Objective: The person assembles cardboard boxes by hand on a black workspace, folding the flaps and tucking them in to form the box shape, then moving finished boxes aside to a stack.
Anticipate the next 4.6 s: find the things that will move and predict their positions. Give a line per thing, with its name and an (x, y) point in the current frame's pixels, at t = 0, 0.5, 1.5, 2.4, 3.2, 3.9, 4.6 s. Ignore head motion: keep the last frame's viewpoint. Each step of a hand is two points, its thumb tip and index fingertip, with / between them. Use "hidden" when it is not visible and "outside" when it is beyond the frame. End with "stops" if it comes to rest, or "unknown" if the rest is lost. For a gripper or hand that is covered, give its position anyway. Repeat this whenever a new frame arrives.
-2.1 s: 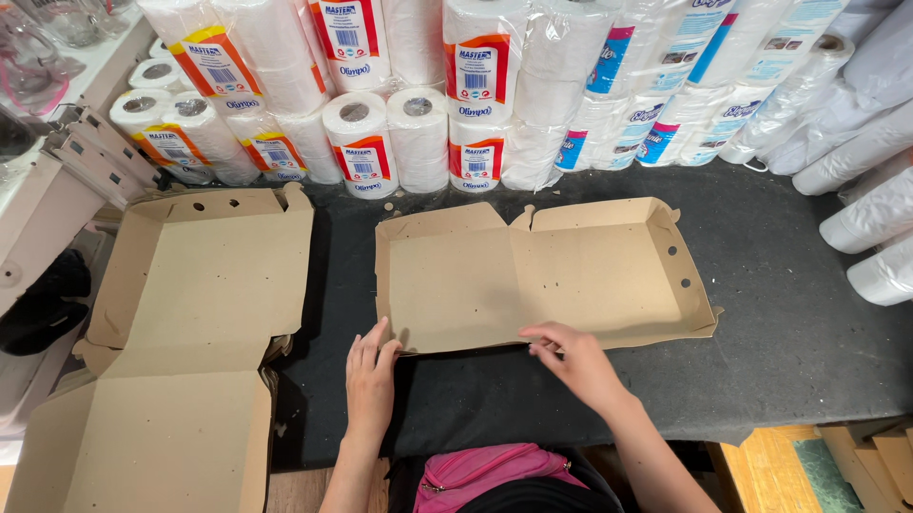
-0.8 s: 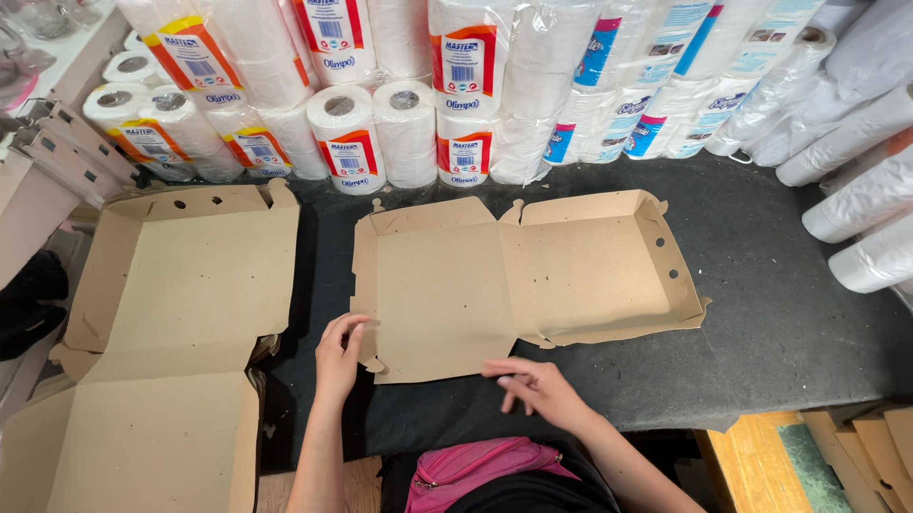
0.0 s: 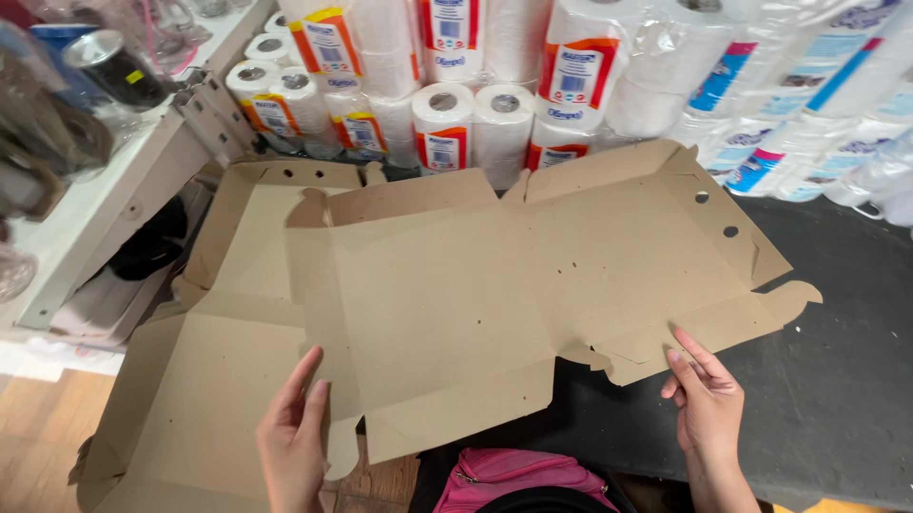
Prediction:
unfolded brown cardboard box: (528, 285) (242, 332) (244, 325) (263, 319) stops
left hand: (326, 386)/(323, 353) outside outside (517, 352)/(475, 304) (708, 476)/(732, 446) outside (749, 492)/(818, 471)
right hand: (672, 353)/(677, 332) (398, 262)/(395, 241) (347, 324)/(364, 273) (688, 400)/(696, 375) outside outside outside

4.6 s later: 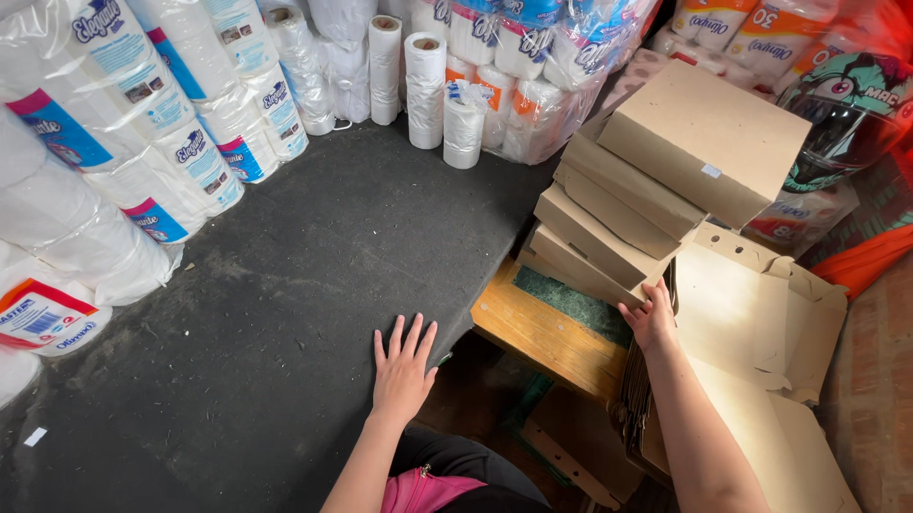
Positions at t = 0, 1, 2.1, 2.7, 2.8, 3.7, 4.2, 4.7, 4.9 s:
tall stack of closed cardboard boxes: (659, 178) (415, 137) (322, 121) stops
pair of closed cardboard boxes: (564, 261) (564, 261) (564, 261) (588, 222) (589, 223) (585, 218) (622, 207) (447, 212) (445, 213)
right hand: (644, 286)/(659, 274) (455, 242)/(460, 218) (613, 242)/(636, 244) (626, 258)/(625, 273) (627, 256)/(628, 273) (614, 248)/(608, 261) (647, 259)/(638, 261) (496, 231)/(492, 245) (518, 237)/(491, 240)

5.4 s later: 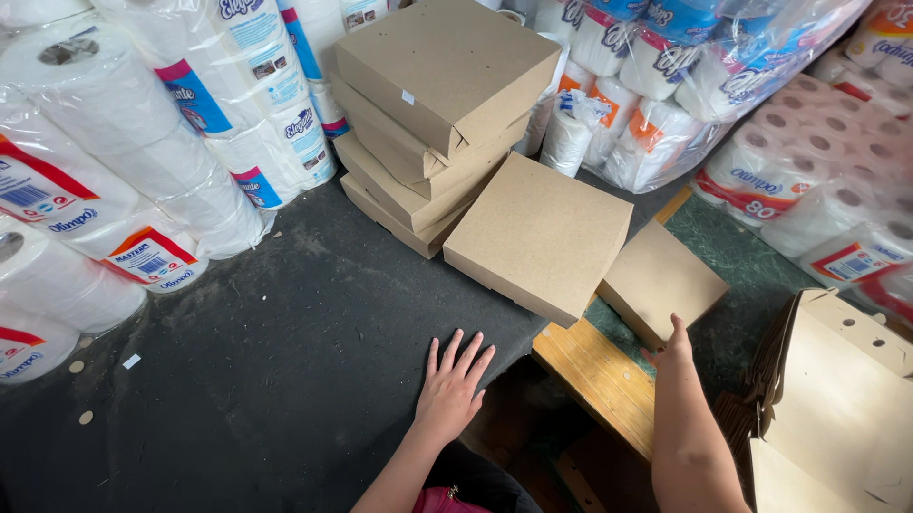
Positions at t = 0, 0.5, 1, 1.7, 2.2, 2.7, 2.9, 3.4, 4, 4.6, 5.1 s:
brown cardboard box with lid: (662, 282) (659, 253) (661, 263) hidden (299, 326) (187, 412) (188, 408) (109, 417) (118, 411) (117, 401) (102, 381)
left hand: (482, 390)/(493, 345) (480, 391)/(494, 345) (477, 390)/(492, 343) (493, 399)/(475, 337) (218, 444)/(174, 384) (123, 508)/(87, 488) (121, 493)/(101, 467) outside/(32, 479) (158, 436)/(130, 406) (186, 416)/(109, 386) (102, 452)/(33, 435)
right hand: (672, 309)/(674, 332) (654, 313)/(657, 341) (637, 317)/(641, 343) (753, 331)/(785, 358) (494, 344)/(480, 327) (429, 324)/(497, 268) (316, 432)/(277, 367) (240, 388)/(188, 365) (194, 377)/(149, 322) (195, 372)/(175, 323) (181, 334)/(157, 279)

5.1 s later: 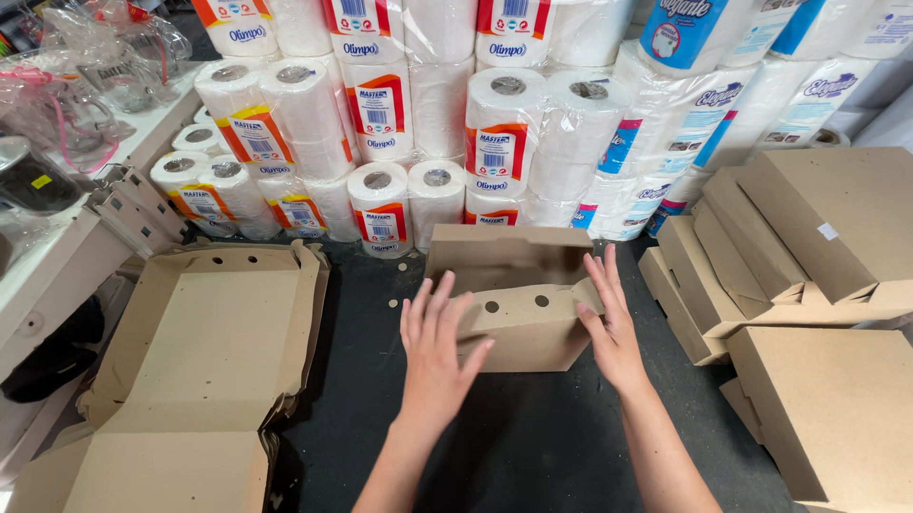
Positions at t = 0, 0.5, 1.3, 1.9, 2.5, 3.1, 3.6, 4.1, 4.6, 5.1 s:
brown cardboard box with lid: (514, 299) (505, 299) (506, 298) (506, 297) (505, 302) (504, 317) (501, 353) (529, 327) (517, 323) (513, 318)
left hand: (492, 344)/(477, 307) (471, 362)/(456, 313) (474, 363)/(458, 322) (469, 361)/(456, 322) (454, 343)/(451, 349) (450, 393)/(437, 373) (439, 497)/(451, 484) (416, 388)/(431, 375) (483, 418)/(497, 413) (469, 398)/(480, 394)
right hand: (581, 302)/(585, 256) (590, 319)/(579, 298) (586, 309)/(594, 340) (639, 297)/(615, 313) (672, 309)/(632, 340) (674, 309)/(624, 329) (567, 293)/(582, 296) (620, 341)/(613, 328) (591, 366)/(589, 349) (525, 415)/(526, 394)

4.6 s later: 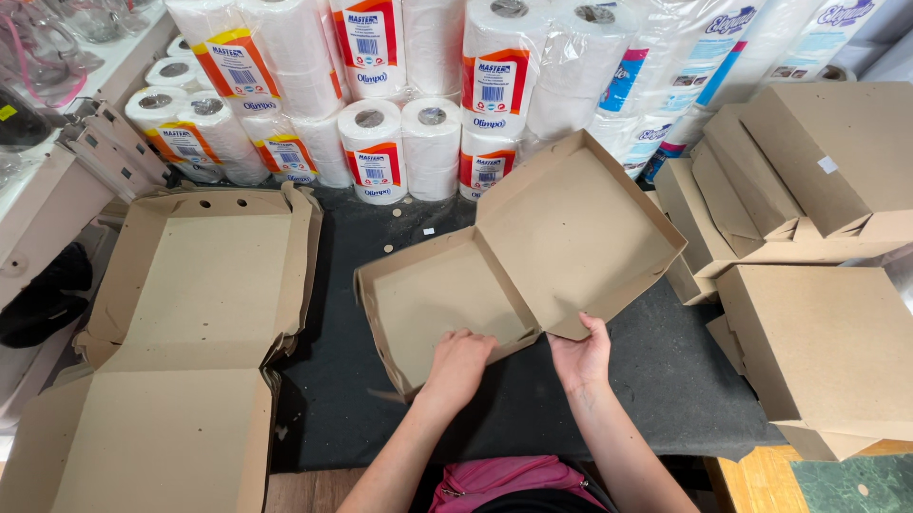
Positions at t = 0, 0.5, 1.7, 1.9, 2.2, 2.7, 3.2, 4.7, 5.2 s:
brown cardboard box with lid: (516, 271) (512, 265) (511, 267) (512, 267) (481, 269) (426, 279) (429, 278) (429, 275) (447, 291)
left hand: (482, 362)/(495, 357) (468, 343)/(480, 339) (472, 350)/(480, 327) (464, 343)/(476, 331) (435, 347)/(443, 342) (437, 376)/(447, 361) (470, 355)/(472, 344) (481, 349)/(471, 352) (491, 198)/(476, 204)
right hand: (588, 310)/(586, 295) (523, 358)/(523, 339) (516, 340)/(507, 335) (545, 345)/(547, 317) (546, 339)/(540, 333) (487, 340)/(486, 343) (590, 308)/(580, 307) (575, 295)/(585, 271) (631, 291)/(633, 258)

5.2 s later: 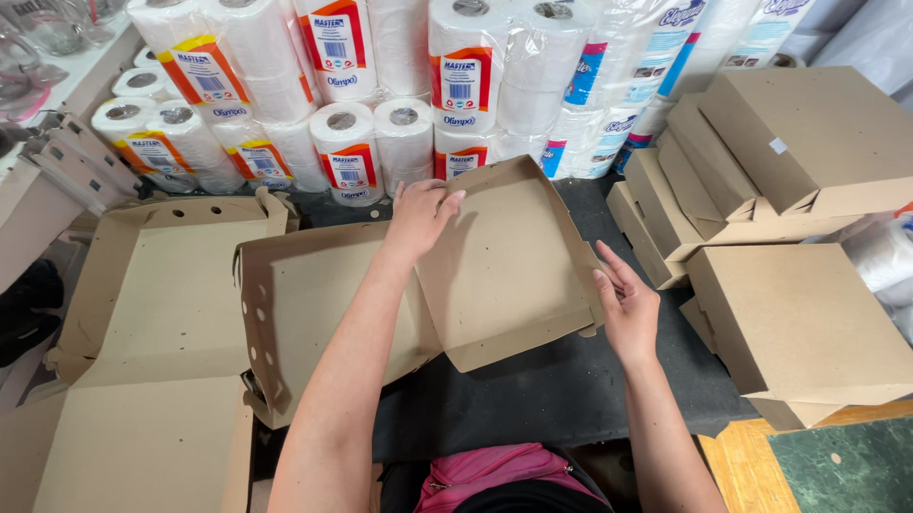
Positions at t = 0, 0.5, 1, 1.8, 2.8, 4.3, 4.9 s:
brown cardboard box with lid: (425, 285) (418, 234) (393, 245) (423, 266) (423, 266) (481, 282) (474, 289)
left hand: (464, 192)/(451, 199) (370, 105)/(374, 119) (268, 288)/(287, 268) (438, 339)/(441, 324) (441, 326)/(445, 328) (343, 375)/(358, 362) (323, 342)/(332, 342)
right hand: (602, 275)/(603, 244) (626, 297)/(634, 275) (497, 353)/(487, 340) (514, 328)/(525, 329) (514, 326)/(527, 327) (433, 382)/(418, 347) (483, 388)/(476, 349)

